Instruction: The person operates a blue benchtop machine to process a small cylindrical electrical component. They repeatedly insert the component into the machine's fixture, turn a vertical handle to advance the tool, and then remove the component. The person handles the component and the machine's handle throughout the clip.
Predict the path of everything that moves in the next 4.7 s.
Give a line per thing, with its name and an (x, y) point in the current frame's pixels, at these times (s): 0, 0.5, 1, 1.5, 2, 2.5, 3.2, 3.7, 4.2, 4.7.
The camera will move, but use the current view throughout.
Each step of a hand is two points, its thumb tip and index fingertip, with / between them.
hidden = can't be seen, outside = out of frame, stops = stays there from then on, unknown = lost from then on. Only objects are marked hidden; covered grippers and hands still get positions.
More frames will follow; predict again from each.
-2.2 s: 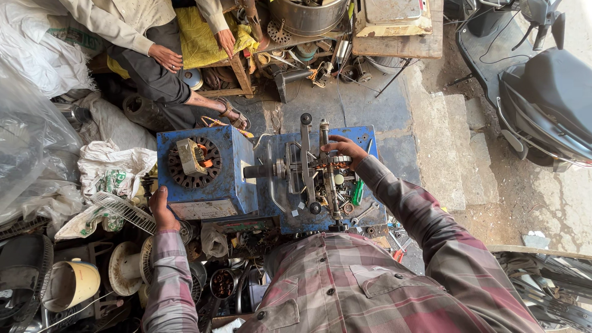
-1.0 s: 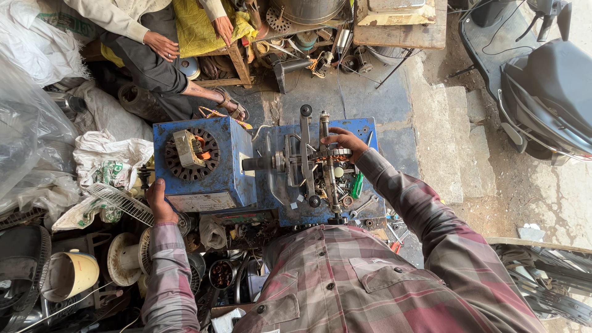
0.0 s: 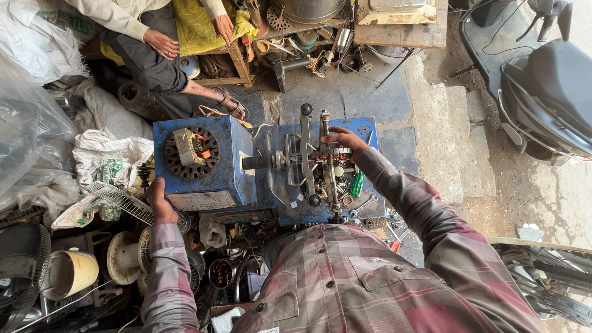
copper-wound round stator on a shaft: (332, 151) (332, 152) (333, 151) (333, 151) (333, 151) (340, 158) (344, 157) (348, 156) (352, 163) (354, 166)
left hand: (160, 177)/(165, 188) (161, 177)/(165, 187) (161, 177)/(166, 187) (161, 179)/(164, 175) (172, 181)/(159, 180) (353, 177)/(357, 154) (374, 159)/(374, 143) (317, 138)/(317, 132) (345, 148)/(337, 149) (351, 157)/(342, 155)
right hand: (323, 141)/(325, 128) (324, 141)/(325, 129) (324, 142)/(326, 129) (345, 131)/(348, 126) (319, 166)/(341, 135) (322, 152)/(336, 132) (340, 153)/(349, 136) (338, 164)/(350, 146) (371, 164)/(373, 161) (349, 177)/(349, 181)

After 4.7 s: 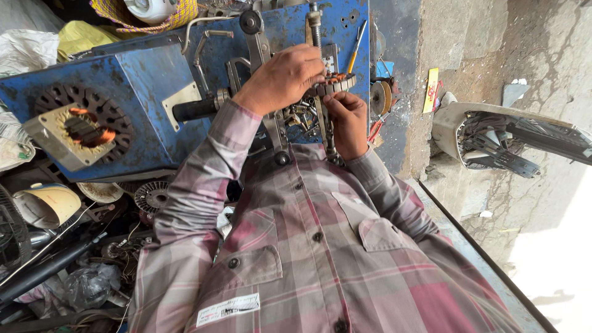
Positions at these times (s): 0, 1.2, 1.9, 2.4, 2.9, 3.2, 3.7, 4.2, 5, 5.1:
copper-wound round stator on a shaft: (333, 84) (333, 51) (316, 65) (314, 62) (306, 63) stops
right hand: (327, 97)/(327, 103) (331, 45)/(338, 42) (325, 66)/(313, 59) (313, 62)/(305, 58) (310, 41)/(296, 42) outside/(318, 14) (318, 6)/(310, 20) (304, 20)/(297, 22) (278, 35)/(285, 20) (279, 34)/(288, 20)

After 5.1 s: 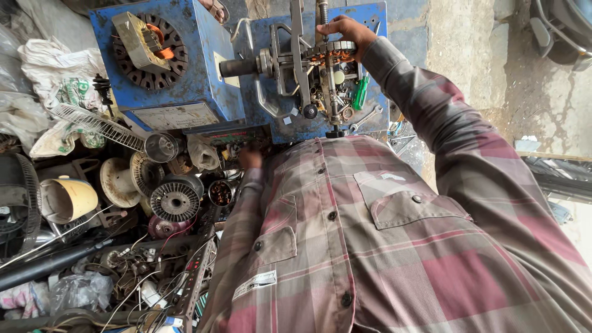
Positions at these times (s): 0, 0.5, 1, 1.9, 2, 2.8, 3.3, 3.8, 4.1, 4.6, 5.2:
copper-wound round stator on a shaft: (334, 49) (333, 51) (333, 55) (335, 58) (335, 58) (334, 59) (334, 58) (332, 60) (332, 60) (326, 60) (325, 60)
left hand: (245, 130)/(251, 134) (115, 100)/(111, 98) (117, 94)/(116, 92) (119, 101)/(118, 97) (119, 100)/(117, 96) (121, 99)/(118, 97) (123, 99)/(122, 97) (126, 100)/(127, 94) (130, 98)/(136, 95) (125, 95)/(131, 88) (132, 103)/(119, 88)
right hand: (312, 26)/(319, 24) (314, 29)/(321, 22) (315, 33)/(318, 21) (320, 35)/(324, 24) (319, 35)/(324, 24) (318, 34)/(324, 25) (319, 34)/(325, 25) (321, 37)/(328, 27) (320, 37)/(323, 27) (315, 37)/(318, 27) (315, 38)/(317, 30)

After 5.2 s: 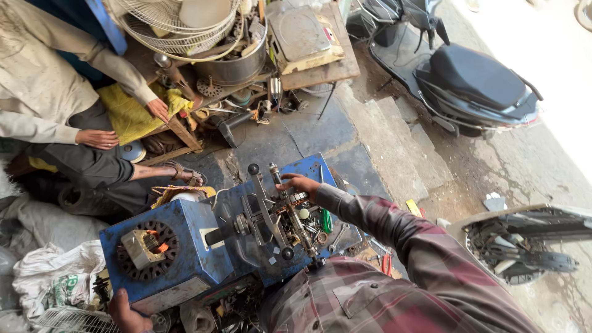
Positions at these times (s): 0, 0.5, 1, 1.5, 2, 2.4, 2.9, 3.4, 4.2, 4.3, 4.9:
left hand: (126, 291)/(112, 279) (127, 280)/(132, 274) (128, 279)/(134, 288) (125, 287)/(128, 283) (122, 290)/(127, 294) (119, 291)/(123, 286) (118, 291)/(120, 289) (117, 289)/(122, 295) (118, 289)/(118, 288) (118, 288)/(122, 293) (118, 290)/(123, 302)

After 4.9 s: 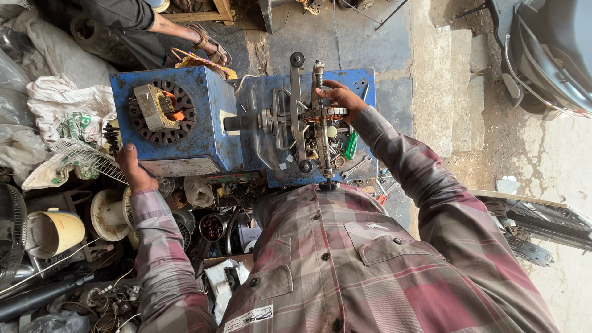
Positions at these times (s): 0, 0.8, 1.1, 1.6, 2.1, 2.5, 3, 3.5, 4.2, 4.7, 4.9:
left hand: (128, 143)/(132, 156) (129, 140)/(134, 147) (130, 140)/(126, 138) (128, 142)/(133, 135) (127, 141)/(133, 138) (127, 138)/(124, 130) (127, 142)/(127, 141) (127, 143)/(131, 145) (126, 142)/(132, 145) (126, 141)/(129, 139) (125, 139)/(123, 135)

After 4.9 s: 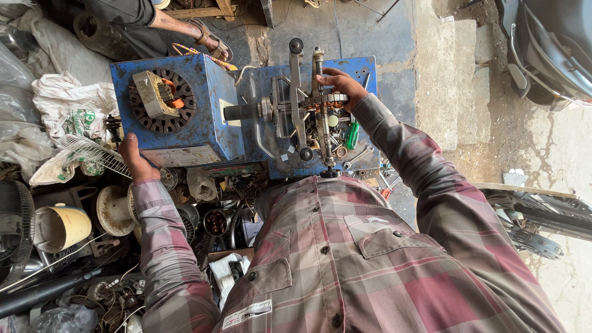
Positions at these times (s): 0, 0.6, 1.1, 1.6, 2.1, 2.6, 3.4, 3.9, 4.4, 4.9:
copper-wound round stator on a shaft: (327, 99) (326, 98) (329, 101) (338, 101) (341, 103) (348, 111) (340, 114) (348, 105) stops
left hand: (127, 132)/(126, 129) (128, 133)/(128, 131) (277, 125)/(272, 114) (348, 75)/(353, 67) (314, 94)/(308, 97) (340, 128)/(336, 127) (338, 124)/(334, 124) (333, 129)/(334, 128) (326, 88)/(320, 94) (335, 81)/(324, 83)
right hand: (317, 78)/(318, 70) (317, 76)/(318, 70) (315, 120)/(335, 93) (320, 121)/(333, 99) (339, 112)/(355, 89) (351, 116)/(353, 100) (346, 124)/(345, 105) (348, 124)/(343, 114) (333, 127)/(336, 110) (334, 112)/(341, 111)

